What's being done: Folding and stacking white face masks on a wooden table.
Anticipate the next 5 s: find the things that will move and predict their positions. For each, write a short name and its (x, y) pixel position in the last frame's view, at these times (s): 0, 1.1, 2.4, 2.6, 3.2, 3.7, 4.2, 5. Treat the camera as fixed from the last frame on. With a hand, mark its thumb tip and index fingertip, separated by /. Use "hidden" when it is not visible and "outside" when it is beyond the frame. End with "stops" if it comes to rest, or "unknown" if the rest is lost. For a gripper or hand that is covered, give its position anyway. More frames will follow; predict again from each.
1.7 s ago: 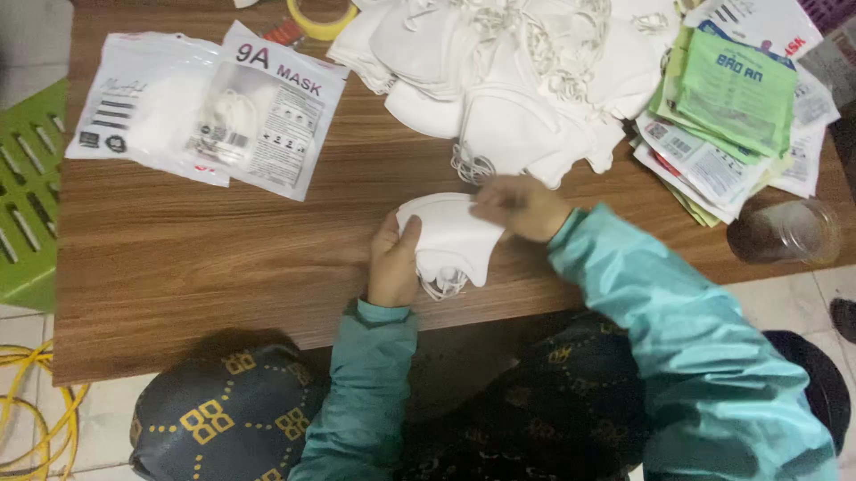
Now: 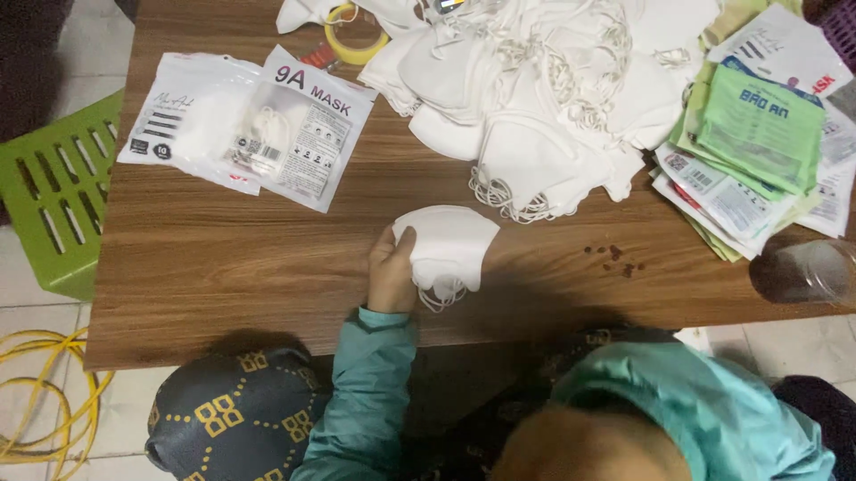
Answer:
white face mask: (524, 155) (524, 155) (515, 162) (513, 165) (516, 163) (453, 251) hidden hidden
left hand: (412, 227)/(415, 217) (419, 228)/(420, 218) (419, 228)/(419, 218) (419, 229)/(420, 218) (419, 230)/(419, 219) (417, 227)/(421, 219) (430, 240)/(433, 222) (429, 235)/(431, 222)

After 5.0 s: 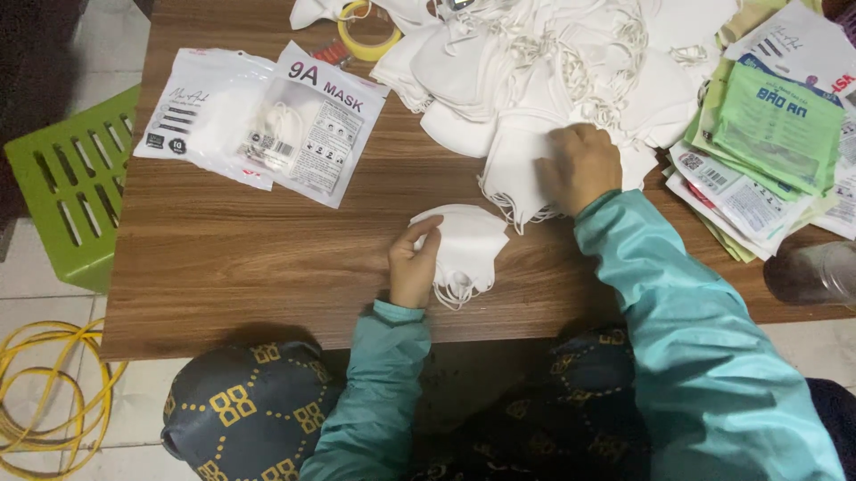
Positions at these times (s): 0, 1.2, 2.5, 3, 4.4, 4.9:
white face mask: (520, 156) (521, 166) (476, 219) (469, 254) hidden hidden
left hand: (437, 231)/(439, 218) (439, 234)/(442, 220) (420, 219)/(436, 219) (430, 220)/(442, 221) (440, 235)/(444, 221) (441, 236)/(445, 223)
right hand: (543, 164)/(552, 138) (543, 176)/(546, 152) (497, 196)/(495, 187) (470, 229)/(470, 222) (558, 152)/(550, 138) (557, 158)/(554, 159)

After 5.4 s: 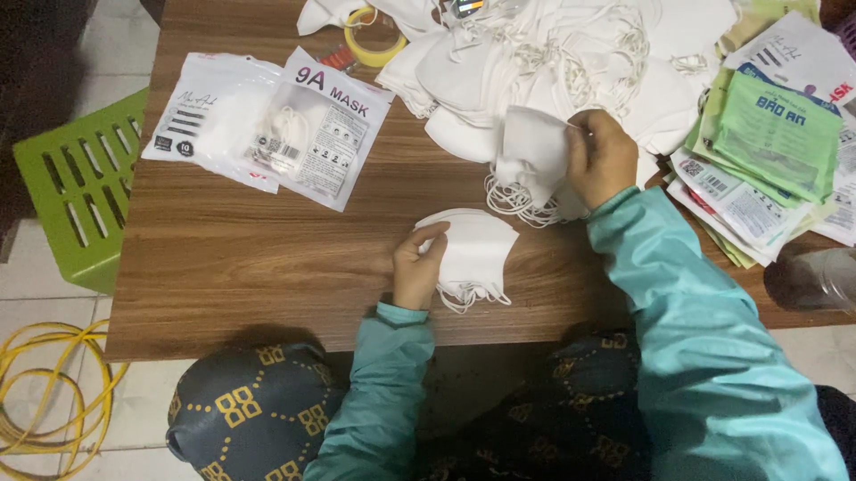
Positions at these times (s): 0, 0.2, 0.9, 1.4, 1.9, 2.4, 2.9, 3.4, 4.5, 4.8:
white face mask: (538, 150) (500, 208) hidden hidden hidden hidden hidden hidden hidden hidden
white face mask: hidden hidden (529, 160) (528, 162) (483, 220) (473, 236) hidden hidden hidden hidden
white face mask: hidden hidden hidden hidden (533, 150) (533, 150) (533, 150) (526, 161) (479, 237) (480, 237)
left hand: (444, 234)/(446, 223) (437, 224)/(449, 224) (442, 231)/(446, 231) (439, 228)/(446, 228) (436, 228)/(445, 227) (429, 219)/(445, 221) (443, 229)/(446, 228) stops
right hand: (569, 135)/(568, 128) (525, 180)/(518, 174) (545, 181)/(563, 134) (554, 151)/(553, 138) (506, 194)/(507, 187) (491, 209)/(490, 205) (538, 171)/(550, 141) (548, 165)/(554, 135) (544, 169)/(555, 130) (549, 177)/(560, 125)

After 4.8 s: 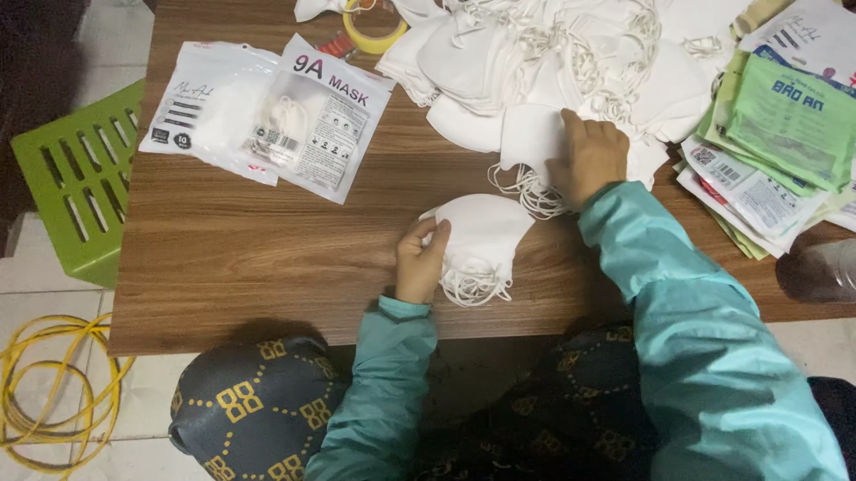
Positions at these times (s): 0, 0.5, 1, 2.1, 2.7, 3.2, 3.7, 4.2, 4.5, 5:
stack of white face masks: (477, 242) (479, 244) (473, 248) (478, 243) (476, 242) (486, 231) (498, 234) (484, 217) stops
white face mask: (534, 139) (530, 145) (478, 222) hidden hidden hidden hidden hidden hidden hidden
white face mask: hidden hidden (541, 141) (530, 136) (480, 227) (485, 215) (491, 221) (486, 190) (437, 172) (395, 190)
left hand: (444, 224)/(449, 222) (446, 224)/(448, 222) (438, 213)/(451, 218) (450, 231)/(456, 220) (445, 223)/(446, 220) (446, 222)/(443, 219) (457, 227)/(455, 221) (451, 182)/(448, 182) (390, 160)/(399, 161) (356, 170)/(363, 159)
right hand: (554, 166)/(566, 112) (557, 147)/(562, 117) (502, 208)/(503, 202) (549, 140)/(557, 132) (604, 207)/(610, 191) (630, 245)/(642, 220) (624, 249)/(619, 240) (622, 233)/(623, 219) outside (514, 320)/(503, 310)

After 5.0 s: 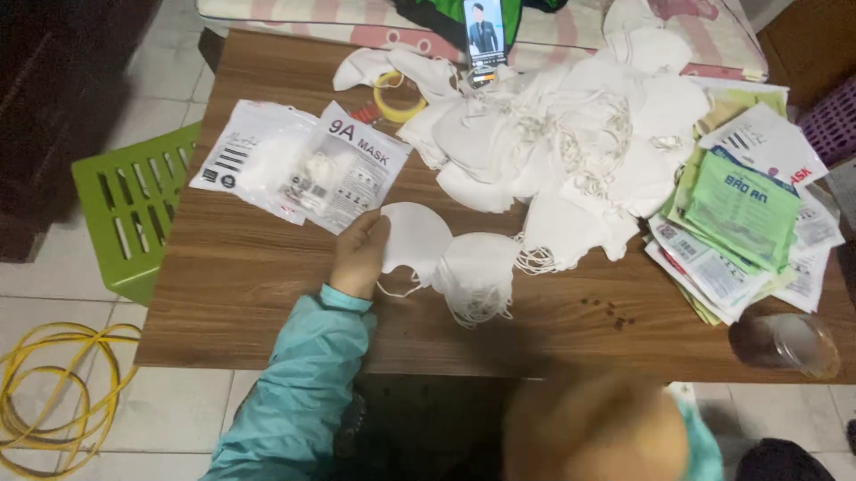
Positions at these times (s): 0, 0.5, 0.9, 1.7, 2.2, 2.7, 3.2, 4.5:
stack of white face masks: (479, 270) (466, 270) (462, 277) (517, 199) (507, 177) stops
white face mask: (415, 239) (422, 225) (412, 234) (415, 220) (424, 231) (437, 242) (446, 250) (428, 230)
white face mask: hidden hidden hidden hidden (512, 198) (456, 249) (452, 249) hidden
left hand: (384, 220)/(390, 211) (410, 216)/(417, 209) (396, 222)/(404, 218) (394, 204)/(400, 199) (404, 212)/(409, 207) (420, 221)/(428, 216) (426, 224)/(434, 219) (404, 217)/(412, 211)
right hand: (516, 353)/(509, 346) (468, 268)/(478, 219) (465, 280)/(474, 242) (526, 215)/(543, 174) (526, 196)/(532, 187) (460, 235)/(472, 233) (456, 240)/(465, 237) (542, 190)/(548, 187)

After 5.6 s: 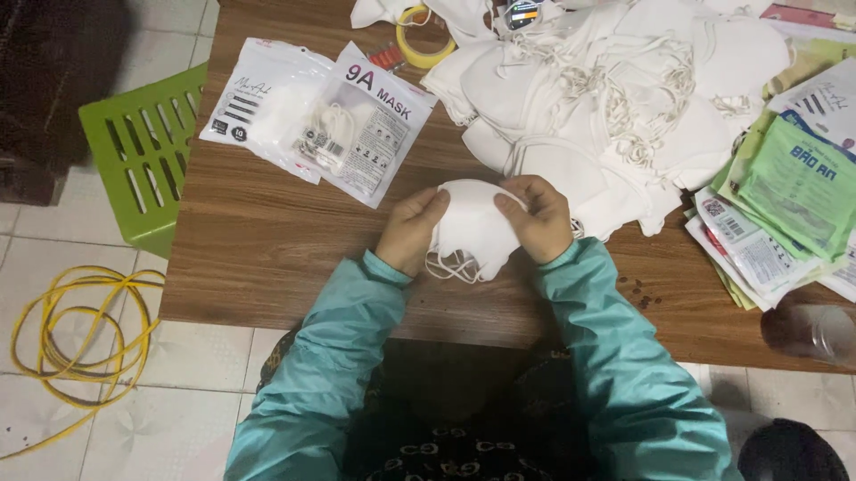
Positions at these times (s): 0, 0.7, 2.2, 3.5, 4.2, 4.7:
white face mask: (461, 224) (461, 232) (464, 239) (471, 253) (470, 240) (464, 231)
left hand: (448, 193)/(459, 192) (450, 199)/(458, 199) (460, 208)/(465, 207) (466, 215)/(477, 215) (459, 213)/(466, 202) (447, 204)/(454, 196)
right hand: (497, 196)/(505, 184) (473, 217)/(481, 196) (464, 228)/(476, 199) (473, 228)/(480, 218) (552, 194)/(579, 150) (564, 176)/(573, 163)

